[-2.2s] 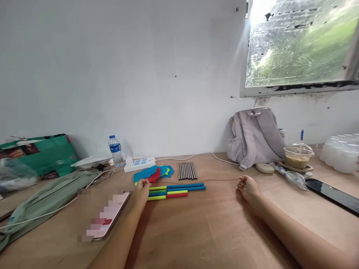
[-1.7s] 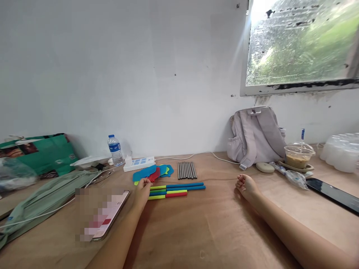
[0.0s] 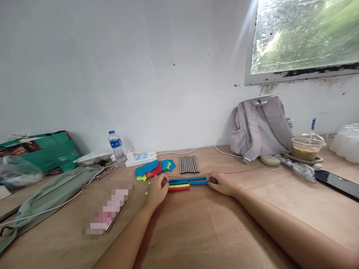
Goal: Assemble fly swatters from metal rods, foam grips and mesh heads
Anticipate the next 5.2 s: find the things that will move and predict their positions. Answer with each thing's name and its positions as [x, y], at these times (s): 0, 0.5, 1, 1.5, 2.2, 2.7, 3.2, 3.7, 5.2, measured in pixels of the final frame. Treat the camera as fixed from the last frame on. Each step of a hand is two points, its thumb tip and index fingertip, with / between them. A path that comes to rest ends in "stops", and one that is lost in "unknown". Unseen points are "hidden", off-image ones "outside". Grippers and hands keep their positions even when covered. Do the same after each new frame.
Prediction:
blue foam grip: [199, 183] [189, 199] [192, 198] [195, 204] [197, 204] [189, 200] [189, 199] [193, 199] [200, 204]
metal rod: [197, 164] [197, 164] [197, 164] [197, 164] [220, 168] [222, 191] [220, 197] [226, 194] [224, 201]
left hand: [166, 183]/[168, 184] [192, 208]/[194, 194] [189, 201]/[201, 194] [195, 208]/[204, 204] [203, 207]/[205, 205] [194, 201]/[195, 198] [195, 200]/[199, 197] [203, 201]/[207, 197] [151, 174]/[154, 174]
right hand: [210, 183]/[209, 183] [197, 190]/[200, 195] [205, 173]/[197, 170] [206, 172]/[199, 172] [220, 173]/[217, 176] [210, 192]/[204, 191] [206, 198]/[199, 196] [209, 203]/[205, 192] [206, 207]/[206, 205]

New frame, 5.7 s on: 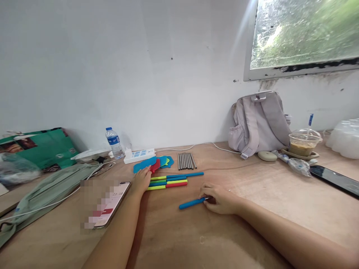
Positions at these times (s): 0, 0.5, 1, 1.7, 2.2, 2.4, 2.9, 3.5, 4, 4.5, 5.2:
blue foam grip: [192, 203] [191, 200] [191, 201] [191, 202] [192, 201] [191, 201] [191, 202] [191, 202] [192, 209] [228, 168] [247, 153]
metal rod: [210, 198] [208, 195] [208, 196] [208, 196] [208, 196] [208, 196] [208, 196] [209, 195] [212, 194] [212, 182] [216, 175]
blue mesh swatter head: [145, 164] [145, 164] [143, 167] [141, 169] [141, 169] [140, 169] [140, 169] [138, 170] [152, 164] [187, 192] [203, 198]
right hand: [210, 203]/[202, 202] [208, 199]/[200, 198] [208, 199]/[201, 199] [209, 199]/[200, 199] [209, 199]/[200, 200] [209, 199]/[200, 200] [209, 199]/[200, 200] [209, 199]/[200, 199] [206, 201]/[198, 201] [219, 181]/[215, 176] [233, 165]/[232, 161]

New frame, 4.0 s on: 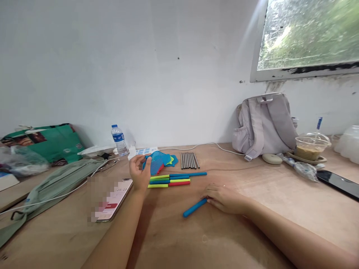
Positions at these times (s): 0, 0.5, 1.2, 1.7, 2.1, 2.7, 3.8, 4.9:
blue foam grip: [195, 208] [236, 166] [257, 151] hidden hidden [194, 132] [196, 136] [267, 151]
metal rod: [215, 194] [218, 180] [222, 174] [225, 176] [225, 175] [197, 165] [198, 167] [249, 154]
blue mesh swatter head: [156, 161] [191, 190] [207, 196] [211, 198] [212, 197] [201, 194] [201, 192] [230, 157]
left hand: [150, 158]/[143, 155] [186, 169]/[182, 168] [206, 189]/[203, 188] [212, 196]/[213, 192] [214, 191]/[213, 190] [199, 181]/[197, 182] [198, 181]/[197, 181] [170, 171]/[170, 170]
right hand: [209, 200]/[201, 200] [224, 181]/[220, 176] [239, 166]/[237, 161] [241, 166]/[237, 160] [236, 168]/[230, 163] [194, 153]/[193, 155] [192, 159]/[197, 163] [259, 147]/[262, 147]

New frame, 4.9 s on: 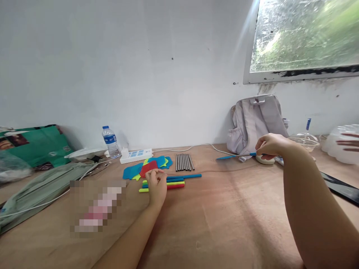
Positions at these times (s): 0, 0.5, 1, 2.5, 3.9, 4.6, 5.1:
blue foam grip: [259, 153] [256, 188] hidden [262, 188] stops
blue foam grip: [192, 176] [192, 176] [192, 176] [171, 172] [188, 193] [187, 193] [190, 193]
metal rod: [242, 155] [239, 172] hidden [241, 172] stops
metal rod: hidden hidden hidden [190, 162] [194, 155] [187, 162] [197, 165]
left hand: [164, 174]/[163, 173] [157, 174]/[158, 174] [157, 174]/[159, 175] [172, 170]/[174, 170] [190, 193]/[192, 191] [191, 192]/[190, 193] [159, 171]/[161, 172]
right hand: [253, 148]/[255, 149] [242, 173]/[246, 172] unknown

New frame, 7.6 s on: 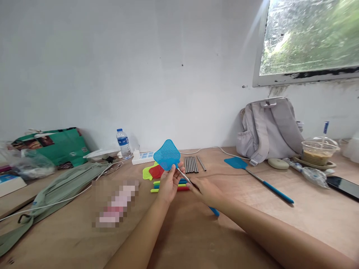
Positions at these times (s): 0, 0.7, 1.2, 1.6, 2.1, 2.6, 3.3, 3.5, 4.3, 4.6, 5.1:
blue foam grip: [211, 207] [212, 207] [214, 209] [214, 210] [228, 188] [211, 192] [202, 194] [204, 196] [205, 189] [243, 181] [272, 187]
metal rod: [188, 180] [188, 180] [192, 181] [195, 181] [239, 165] [229, 171] [217, 182] [219, 182] [218, 176] [237, 156] [254, 172]
blue mesh swatter head: [167, 155] [166, 156] [171, 155] [174, 153] [251, 139] [255, 147] [239, 165] [240, 164] [240, 155] [232, 132] [235, 160]
left hand: [176, 164]/[177, 165] [176, 166]/[176, 165] [181, 168]/[181, 167] [186, 170]/[186, 168] [184, 177]/[186, 179] [211, 195]/[212, 185] [208, 192]/[210, 199] [209, 194]/[213, 197] [206, 196]/[211, 190] [203, 197]/[208, 195] [190, 183]/[192, 184]
right hand: [188, 185]/[189, 190] [188, 185]/[194, 193] [190, 184]/[197, 192] [193, 183]/[199, 191] [232, 170]/[235, 176] [225, 173]/[224, 170] [245, 161]/[248, 170] [245, 161]/[248, 169] [212, 181]/[210, 184] [235, 163]/[237, 168] [249, 165]/[248, 161]

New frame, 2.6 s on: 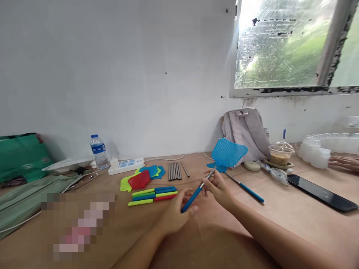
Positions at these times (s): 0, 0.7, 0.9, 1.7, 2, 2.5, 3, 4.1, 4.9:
blue foam grip: [191, 200] [182, 202] [185, 205] [186, 197] [222, 185] [247, 189] [251, 188] stops
metal rod: [208, 177] [198, 188] [200, 188] [198, 182] [216, 161] [232, 176] stops
metal rod: [185, 169] [185, 169] [185, 169] [185, 169] [185, 169] [185, 169] [185, 169] [198, 168] [203, 178]
blue mesh swatter head: [229, 153] [218, 170] [219, 168] [218, 160] [211, 139] [216, 165] stops
left hand: [192, 202]/[193, 191] [189, 200]/[192, 207] [191, 202]/[195, 204] [188, 204]/[192, 198] [185, 205]/[190, 203] [172, 191]/[174, 192] [160, 188]/[164, 188] [167, 191]/[172, 190] [169, 192]/[176, 191]
right hand: [204, 179]/[205, 175] [224, 166]/[226, 174] [224, 166]/[226, 173] [193, 188]/[191, 191] [215, 168]/[218, 173] [228, 169]/[227, 166] [192, 183]/[188, 179] [199, 176]/[201, 182] [193, 185]/[194, 184]

